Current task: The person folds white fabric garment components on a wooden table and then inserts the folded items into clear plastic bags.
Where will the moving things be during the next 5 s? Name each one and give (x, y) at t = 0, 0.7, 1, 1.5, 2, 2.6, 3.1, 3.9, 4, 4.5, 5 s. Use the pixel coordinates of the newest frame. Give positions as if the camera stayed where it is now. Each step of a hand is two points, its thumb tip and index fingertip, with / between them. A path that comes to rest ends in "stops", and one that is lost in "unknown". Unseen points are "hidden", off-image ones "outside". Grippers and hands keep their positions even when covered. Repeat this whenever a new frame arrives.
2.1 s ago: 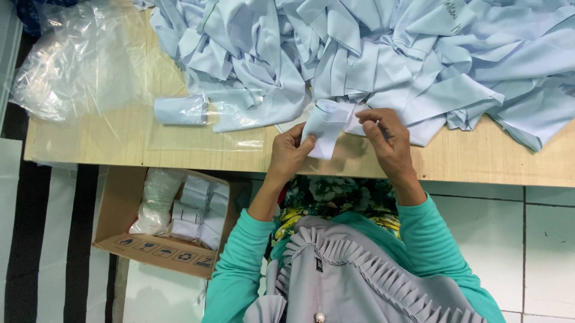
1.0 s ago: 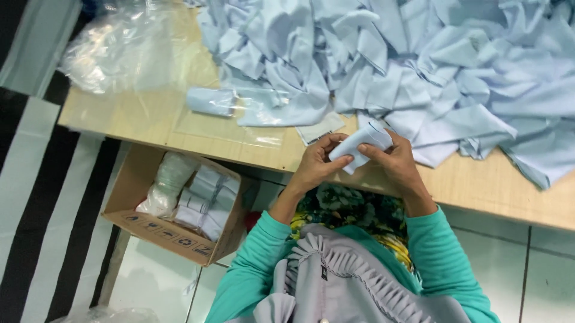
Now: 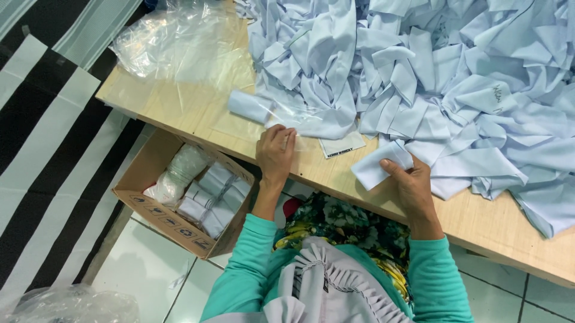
folded white fabric piece: (381, 165) (424, 185) (416, 191) (395, 189) (378, 189) (379, 189) (365, 182) (351, 184) (351, 181) (340, 179) (327, 178)
folded white fabric piece: (251, 107) (317, 137) (320, 139) (321, 144) (317, 149) (314, 151) (303, 150) (303, 146) stops
clear plastic bag: (270, 124) (336, 154) (337, 158) (336, 161) (331, 164) (333, 167) (324, 164) stops
left hand: (295, 132)/(292, 132) (369, 172)/(367, 167) (370, 174)/(370, 169) (369, 178)/(368, 174) (370, 178)/(370, 174) (366, 202)/(362, 177) (369, 204)/(371, 183) (310, 173)/(316, 174) (309, 174)/(313, 169) (298, 172)/(298, 153) (299, 174)/(299, 152)
right hand: (382, 162)/(386, 164) (425, 176)/(422, 173) (414, 190)/(410, 184) (389, 186)/(389, 176) (376, 181)/(374, 174) (374, 180)/(370, 178) (364, 174)/(359, 168) (360, 174)/(352, 165) (362, 174)/(353, 164) (344, 176)/(346, 168) (335, 175)/(334, 166)

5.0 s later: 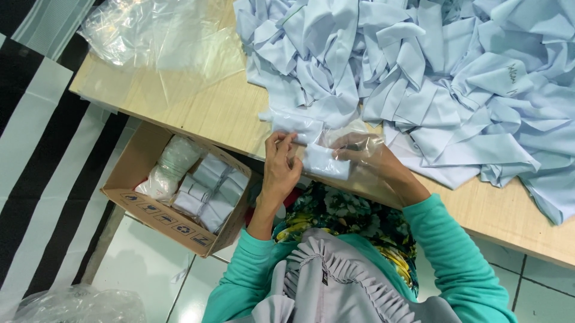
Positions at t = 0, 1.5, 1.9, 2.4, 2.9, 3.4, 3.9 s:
folded white fabric piece: (325, 161) (318, 161) (316, 161) (289, 148) (284, 145) (284, 140) (295, 149)
folded white fabric piece: (296, 127) (299, 128) (300, 129) (297, 129) (296, 126) (297, 121) (308, 127)
clear plastic bag: (322, 148) (329, 150) (329, 151) (327, 154) (321, 149) (323, 147) (335, 147)
left hand: (295, 158)/(294, 134) (316, 161)/(309, 145) (317, 163)/(312, 146) (329, 177)/(321, 152) (329, 178)/(319, 152) (334, 172)/(317, 143) (316, 139)/(323, 117)
right hand: (334, 157)/(332, 148) (337, 173)/(339, 163) (334, 165)/(337, 163) (325, 167)/(333, 165) (328, 176)/(339, 171) (327, 162)/(317, 146) (347, 164)/(334, 152)

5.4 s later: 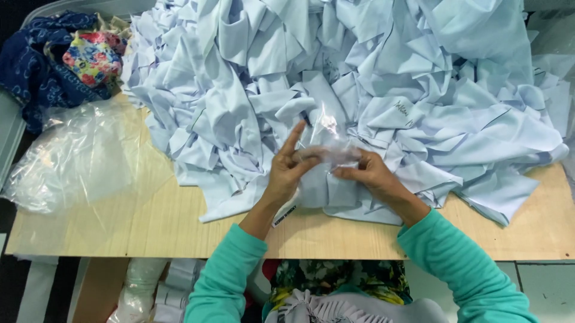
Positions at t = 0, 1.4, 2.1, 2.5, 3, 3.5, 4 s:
folded white fabric piece: (342, 188) (349, 199) (349, 198) (352, 192) stops
folded white fabric piece: (314, 188) (321, 195) (319, 198) (322, 192) stops
clear plastic bag: (328, 161) (338, 180) (335, 176) (338, 157) (339, 159) (339, 160) (333, 172)
left hand: (314, 159)/(299, 121) (342, 185)/(340, 165) (335, 172)/(333, 166) (336, 169)/(335, 158) (335, 169)/(334, 154) (325, 170)/(333, 158) (319, 172)/(322, 175)
right hand: (334, 175)/(332, 156) (355, 146)/(354, 144) (342, 172)/(342, 165) (343, 168)/(342, 158) (344, 167)/(344, 160) (346, 168)/(345, 160) (349, 164)/(350, 165)

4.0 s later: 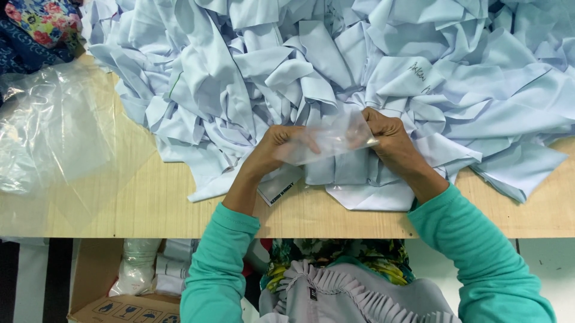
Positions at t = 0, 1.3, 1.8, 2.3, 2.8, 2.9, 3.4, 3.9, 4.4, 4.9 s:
folded white fabric piece: (351, 164) (343, 131) (347, 123) (335, 148) (321, 114) (321, 124) (323, 127) (333, 137) (325, 135) (324, 136)
folded white fabric piece: (319, 166) (306, 130) (311, 139) (325, 177) (345, 143) (354, 138) (358, 132) (366, 133) (360, 134) (357, 134)
clear plastic bag: (331, 146) (328, 134) (329, 134) (333, 163) (337, 128) (340, 132) (343, 127) (350, 132) (343, 134) (341, 135)
left hand: (314, 147)/(318, 150) (317, 134)/(308, 116) (322, 155)/(321, 108) (330, 150)/(332, 126) (317, 131)/(302, 112) (322, 139)/(312, 107) (319, 126)/(312, 99) (317, 123)/(312, 112) (310, 116)/(308, 112) (306, 114)/(298, 102)
right hand: (348, 137)/(350, 138) (375, 117)/(361, 94) (358, 136)/(376, 69) (352, 149)/(353, 84) (355, 133)/(370, 71) (362, 123)/(376, 68) (363, 111)/(364, 99) (359, 104)/(357, 99) (359, 105)/(362, 102) (367, 101)/(385, 78)

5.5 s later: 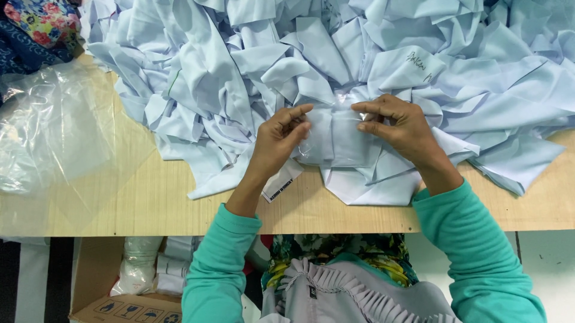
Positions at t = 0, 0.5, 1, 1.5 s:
left hand: (307, 124)/(309, 106) (308, 126)/(309, 122) (303, 121)/(303, 108) (301, 115)/(303, 106)
right hand: (357, 128)/(354, 105) (359, 123)/(357, 115) (356, 117)/(354, 111) (360, 103)/(361, 92)

